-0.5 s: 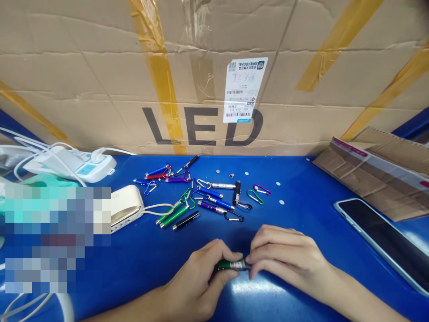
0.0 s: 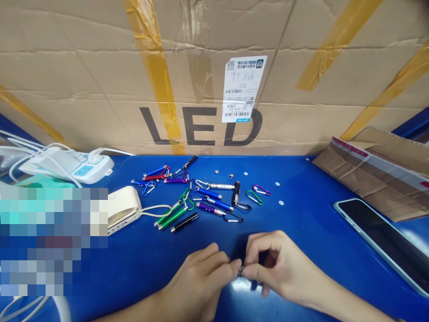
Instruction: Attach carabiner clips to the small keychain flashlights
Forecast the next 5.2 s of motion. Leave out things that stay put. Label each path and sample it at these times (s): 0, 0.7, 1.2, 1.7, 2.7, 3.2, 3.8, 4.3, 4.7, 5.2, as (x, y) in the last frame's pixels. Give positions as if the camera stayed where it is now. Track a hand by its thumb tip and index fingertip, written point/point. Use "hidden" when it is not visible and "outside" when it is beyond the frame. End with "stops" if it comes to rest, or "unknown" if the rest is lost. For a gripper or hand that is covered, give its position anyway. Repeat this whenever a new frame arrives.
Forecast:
green keychain flashlight: (228, 267) (221, 255) (227, 269) (228, 262) (225, 255) (228, 265) (223, 252) (227, 262) (228, 264) (234, 267)
silver flashlight end cap: (241, 269) (239, 253) (242, 269) (242, 266) (241, 254) (243, 272) (234, 252) (239, 262) (241, 267) (241, 268)
left hand: (227, 270)/(241, 275) (227, 255)/(237, 253) (227, 267)/(228, 283) (222, 263)/(239, 268) (230, 256)/(239, 251) (226, 267)/(242, 268) (225, 254)/(238, 250) (233, 262)/(242, 267) (232, 266)/(247, 235) (231, 265)/(249, 238)
right hand: (235, 278)/(248, 277) (248, 254)/(239, 252) (256, 257)/(244, 268) (246, 257)/(243, 271) (244, 255)/(241, 256) (236, 271)/(252, 301) (250, 254)/(238, 245) (252, 261)/(248, 266) (264, 268)/(245, 267) (245, 260)/(242, 279)

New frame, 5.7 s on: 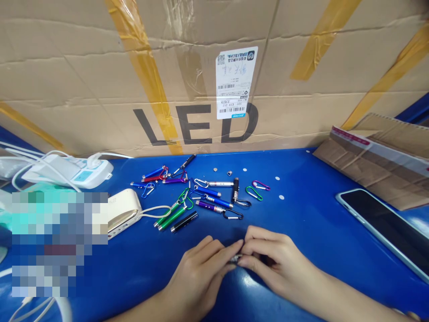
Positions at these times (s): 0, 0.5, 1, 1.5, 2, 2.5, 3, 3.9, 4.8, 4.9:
green keychain flashlight: (232, 259) (228, 256) (207, 242) (202, 237) (208, 251) (212, 258) (212, 256) (211, 250) (200, 234) (202, 235)
green carabiner clip: (253, 192) (253, 192) (253, 192) (251, 204) (236, 256) (230, 263) (231, 250) (232, 235) (231, 227) (231, 231)
silver flashlight end cap: (238, 258) (240, 255) (220, 231) (207, 229) (210, 239) (217, 251) (215, 245) (225, 236) (226, 231) (225, 235)
left hand: (230, 260)/(248, 237) (232, 260)/(244, 246) (218, 236)/(223, 242) (211, 230)/(215, 247) (223, 244)/(216, 254) (221, 250)/(218, 265) (226, 253)/(218, 263) (231, 251)/(218, 259) (213, 227)/(208, 237) (217, 232)/(211, 237)
right hand: (237, 255)/(243, 271) (238, 258)/(242, 267) (258, 201)/(254, 192) (256, 214)/(255, 215) (238, 265)/(228, 250) (232, 269)/(222, 256) (237, 257)/(228, 258) (235, 251)/(221, 223) (240, 238)/(237, 237) (242, 234)/(238, 235)

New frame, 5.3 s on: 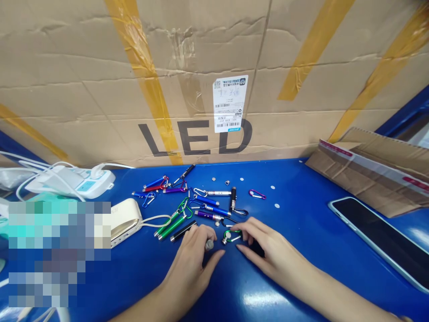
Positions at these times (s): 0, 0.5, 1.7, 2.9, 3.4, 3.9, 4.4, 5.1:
green keychain flashlight: (208, 250) (210, 254) (211, 258) (208, 264) (207, 260) (204, 263) (210, 275) hidden
green carabiner clip: (233, 235) (234, 247) (226, 254) (226, 248) (236, 222) (257, 215) stops
silver flashlight end cap: (225, 241) (223, 249) hidden (222, 258) (223, 255) (219, 254) (222, 259) (221, 277)
left hand: (216, 248)/(216, 246) (218, 250)/(215, 253) (220, 253)/(214, 266) (225, 257)/(211, 266) (225, 256)/(217, 258) (219, 253)/(212, 260) (212, 262)/(216, 275) (223, 276)/(226, 284)
right hand: (241, 243)/(231, 233) (237, 246)/(238, 245) (230, 264)/(214, 241) (232, 257)/(225, 257) (239, 230)/(234, 233) (238, 237)/(226, 224) (239, 233)/(233, 233) (231, 287)/(222, 280)

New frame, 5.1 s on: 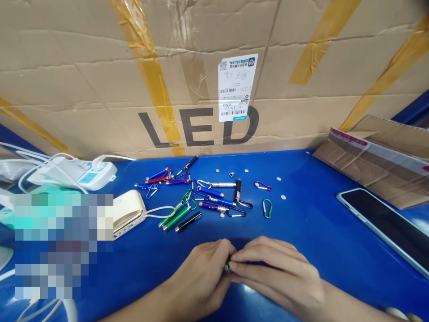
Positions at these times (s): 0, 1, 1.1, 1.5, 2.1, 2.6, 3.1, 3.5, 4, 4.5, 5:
green keychain flashlight: hidden (209, 245) (208, 244) (211, 246) (224, 252) (225, 253) (224, 252) (222, 250) (215, 244) (212, 245) (224, 249)
silver flashlight end cap: (228, 267) (220, 238) (221, 239) (223, 244) (231, 247) (228, 245) (230, 252) (231, 246) (233, 243) (234, 245) (239, 238)
silver button battery: (222, 215) (229, 227) (230, 228) (234, 233) hidden hidden hidden hidden hidden hidden hidden
left hand: (230, 266)/(234, 273) (223, 240)/(216, 244) (224, 241)/(216, 242) (226, 243)/(218, 243) (227, 251)/(231, 255) (229, 253)/(233, 258) (227, 256)/(234, 257) (224, 251)/(228, 259) (222, 241)/(223, 250) (223, 243)/(219, 250) (229, 250)/(230, 252)
right hand: (239, 277)/(231, 270) (233, 237)/(226, 221) (236, 231)/(229, 224) (237, 232)/(234, 232) (243, 253)/(233, 248) (243, 254)/(232, 249) (232, 252)/(229, 252) (236, 257)/(229, 257) (243, 245)/(235, 231) (238, 246)/(235, 246) (250, 242)/(240, 242)

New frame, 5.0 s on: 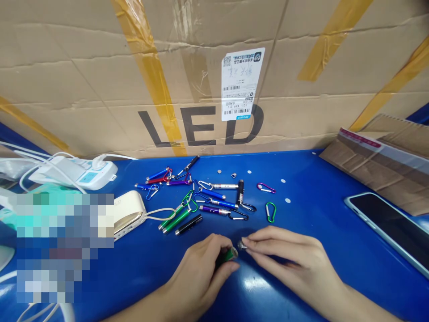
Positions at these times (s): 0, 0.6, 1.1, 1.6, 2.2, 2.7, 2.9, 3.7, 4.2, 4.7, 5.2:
green keychain flashlight: (226, 256) (228, 254) (230, 259) (231, 271) (236, 263) (228, 258) (234, 267) (230, 262) (228, 259) (223, 251) (227, 245)
silver flashlight end cap: (241, 245) (240, 252) (242, 258) (245, 273) (245, 260) (244, 258) (246, 266) (244, 261) (244, 258) (243, 242) (246, 241)
left hand: (230, 256)/(232, 259) (232, 256)/(239, 249) (234, 261)/(234, 267) (233, 270)/(242, 278) (236, 263)/(249, 256) (233, 261)/(243, 259) (236, 269)/(241, 274) (228, 267)/(246, 271) (236, 260)/(241, 255) (233, 257)/(237, 242) (223, 247)/(239, 240)
right hand: (253, 250)/(243, 250) (249, 253)/(235, 253) (244, 256)/(245, 264) (239, 275)/(252, 307) (237, 269)/(252, 288) (257, 258)/(244, 258) (263, 261)/(247, 263) (243, 259)/(249, 273) (240, 258)/(244, 262) (246, 242)/(245, 244) (253, 247)/(249, 246)

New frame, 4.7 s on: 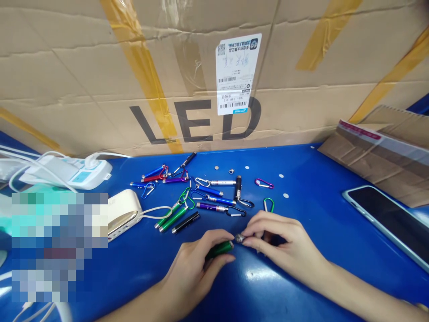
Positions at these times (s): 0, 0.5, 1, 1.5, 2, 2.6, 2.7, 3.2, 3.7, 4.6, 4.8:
green keychain flashlight: (220, 249) (223, 243) (226, 244) (227, 250) (229, 263) (226, 251) (227, 253) (240, 269) (242, 270) (216, 244) (216, 245)
silver flashlight end cap: (239, 239) (243, 238) (241, 243) (243, 248) (248, 259) (244, 244) (245, 249) (250, 268) (246, 257) (239, 240) (241, 242)
left hand: (229, 254)/(233, 240) (220, 245)/(235, 238) (224, 249)/(238, 242) (228, 258)/(238, 244) (230, 271)/(244, 255) (231, 256)/(244, 239) (230, 257)/(246, 242) (231, 273)/(251, 260) (222, 268)/(248, 263) (221, 249)/(229, 237) (222, 249)/(228, 237)
right hand: (243, 239)/(241, 241) (250, 244)/(246, 243) (250, 250)/(240, 249) (243, 256)/(242, 258) (245, 262)/(244, 256) (246, 251)/(239, 242) (248, 256)/(241, 251) (252, 267)/(253, 273) (236, 270)/(251, 302) (248, 237)/(241, 227) (245, 244)/(234, 240)

